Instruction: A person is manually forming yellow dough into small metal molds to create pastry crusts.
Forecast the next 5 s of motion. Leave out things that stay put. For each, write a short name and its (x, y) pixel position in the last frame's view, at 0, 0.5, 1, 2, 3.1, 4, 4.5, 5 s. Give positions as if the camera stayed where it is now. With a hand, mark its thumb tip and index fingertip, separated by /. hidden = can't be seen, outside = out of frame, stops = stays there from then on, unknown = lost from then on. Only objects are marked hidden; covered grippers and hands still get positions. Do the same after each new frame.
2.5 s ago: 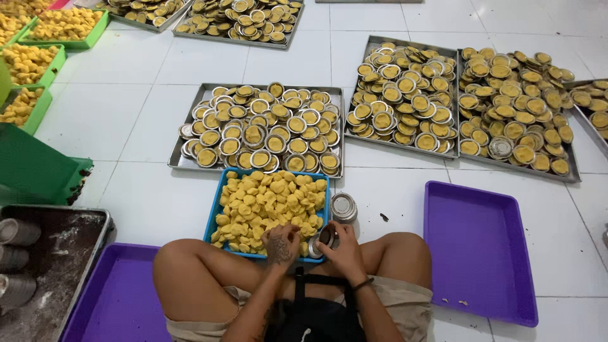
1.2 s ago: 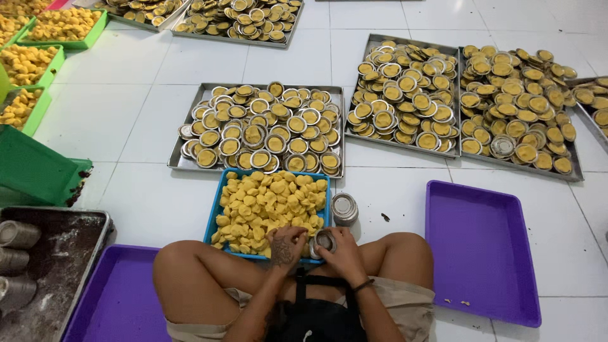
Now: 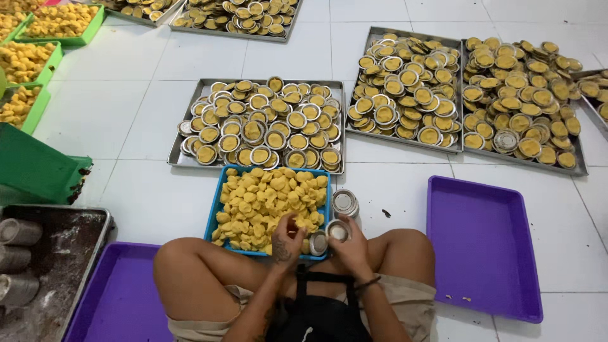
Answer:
small round metal mold: (337, 231) (322, 234) (321, 239) hidden hidden hidden hidden hidden
small round metal mold: hidden hidden hidden (337, 237) (319, 231) (316, 238) (319, 234) (299, 226)
yellow dough piece: (300, 222) (310, 231) (321, 241) hidden hidden hidden hidden hidden
yellow dough piece: hidden hidden hidden hidden (297, 228) (316, 237) (318, 234) (299, 226)
left hand: (302, 226)/(296, 215) (323, 239)/(321, 233) (316, 232)/(316, 238) (295, 243)/(294, 226) (301, 228)/(299, 223) (320, 231)/(313, 238) (320, 235)/(317, 236) (294, 226)/(295, 232)
right hand: (326, 239)/(339, 214) (321, 233)/(325, 241) (322, 233)/(326, 240) (335, 246)/(339, 222) (321, 224)/(319, 224) (323, 234)/(323, 234) (318, 239)/(321, 235) (323, 245)/(330, 237)

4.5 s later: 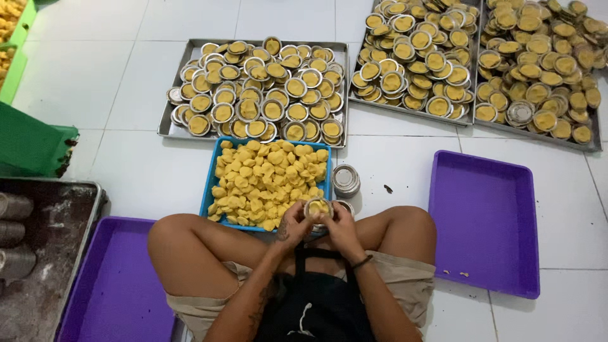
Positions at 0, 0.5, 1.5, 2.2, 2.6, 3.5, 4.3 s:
small round metal mold: (318, 210) (297, 201) (226, 85) stops
yellow dough piece: (317, 210) (298, 201) hidden hidden hidden hidden hidden
left hand: (319, 212)/(316, 213) (293, 200)/(293, 207) (296, 210)/(289, 206) (295, 209)/(293, 205) (308, 205)/(303, 209) (313, 212)/(307, 213) (310, 214)/(306, 215)

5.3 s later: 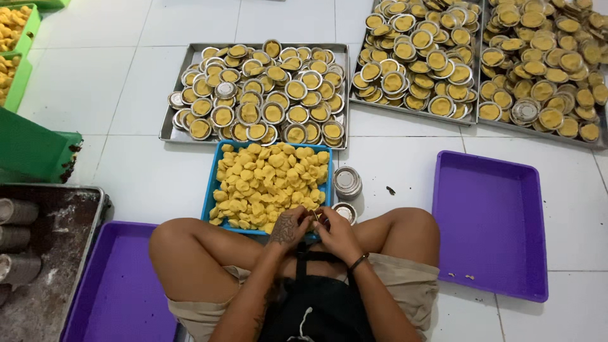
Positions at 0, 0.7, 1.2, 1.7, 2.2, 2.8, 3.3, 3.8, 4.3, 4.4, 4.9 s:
small round metal mold: (316, 219) (315, 219) (314, 220) (313, 212) (324, 199) (314, 216) (266, 114) hidden hidden hidden hidden
small round metal mold: (344, 214) (344, 214) (344, 214) (344, 214) (344, 214) (344, 214) (339, 213) (338, 214) (339, 211) (334, 206) (316, 217)
yellow dough piece: hidden hidden hidden hidden (296, 198) (314, 217) (266, 114) hidden hidden hidden hidden
yellow dough piece: hidden hidden hidden hidden hidden hidden hidden hidden hidden (298, 221) (314, 217)
left hand: (310, 217)/(306, 219) (309, 219)/(310, 215) (311, 219)/(310, 215) (308, 226)/(308, 215) (297, 201)/(293, 193) (315, 212)/(312, 213) (272, 177)/(266, 165) (291, 216)/(289, 210) (300, 231)/(299, 217) (299, 222)/(299, 214) (322, 218)/(316, 213)
right hand: (315, 222)/(314, 213) (312, 225)/(314, 211) (311, 228)/(310, 210) (317, 228)/(317, 199) (330, 206)/(334, 213) (313, 212)/(313, 213) (330, 220)/(337, 198) (330, 222)/(339, 198) (334, 207)/(343, 202) (336, 205)/(338, 200) (321, 205)/(317, 214)

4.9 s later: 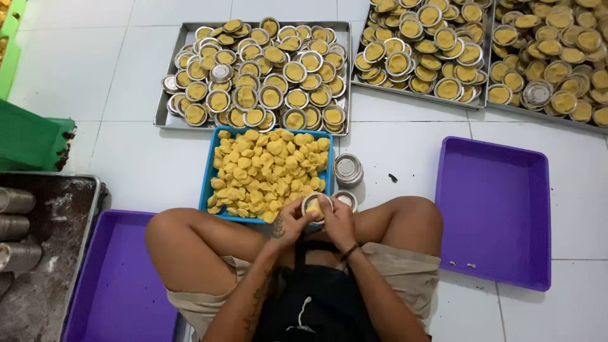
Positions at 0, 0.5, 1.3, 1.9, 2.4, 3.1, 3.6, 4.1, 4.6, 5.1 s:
small round metal mold: (316, 207) (298, 211) hidden hidden hidden hidden hidden hidden hidden hidden
small round metal mold: (344, 201) (344, 201) (338, 205) (335, 201) (315, 204) (310, 209) (314, 211) stops
yellow dough piece: (314, 207) (299, 213) hidden hidden hidden hidden hidden hidden hidden hidden
left hand: (322, 209)/(316, 204) (299, 200)/(297, 208) (285, 213)/(276, 199) (288, 199)/(282, 193) (315, 208)/(309, 201) (308, 199)/(306, 211) (311, 198)/(306, 215) (313, 198)/(308, 213) (308, 200)/(305, 213) (312, 204)/(306, 213)
right hand: (321, 195)/(317, 204) (310, 212)/(313, 214) (334, 217)/(346, 196) (323, 212)/(347, 186) (318, 195)/(315, 209) (313, 204)/(316, 206) (314, 202)/(314, 211) (314, 201)/(319, 211) (312, 204)/(321, 208) (314, 204)/(324, 210)

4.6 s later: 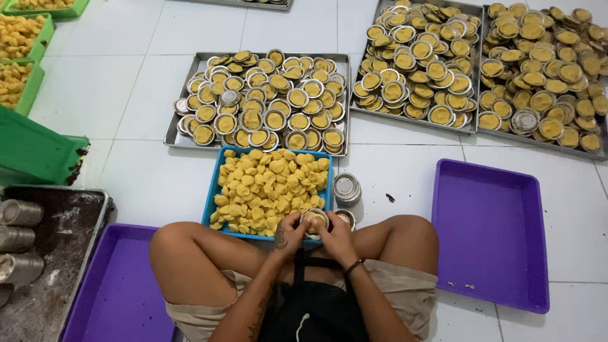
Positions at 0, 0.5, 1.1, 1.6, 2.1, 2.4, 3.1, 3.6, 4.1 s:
left hand: (309, 216)/(305, 228) (313, 219)/(307, 228) (312, 218)/(307, 229) (313, 220)/(307, 230) (311, 217)/(308, 228) (298, 208)/(295, 223) (299, 228)/(294, 222) (299, 223)/(296, 206) (286, 229)/(279, 219)
right hand: (312, 219)/(321, 224) (315, 219)/(324, 226) (312, 222)/(324, 228) (314, 222)/(324, 226) (313, 220)/(323, 226) (324, 214)/(332, 217) (330, 227)/(345, 209) (326, 227)/(345, 207) (321, 225)/(340, 207)

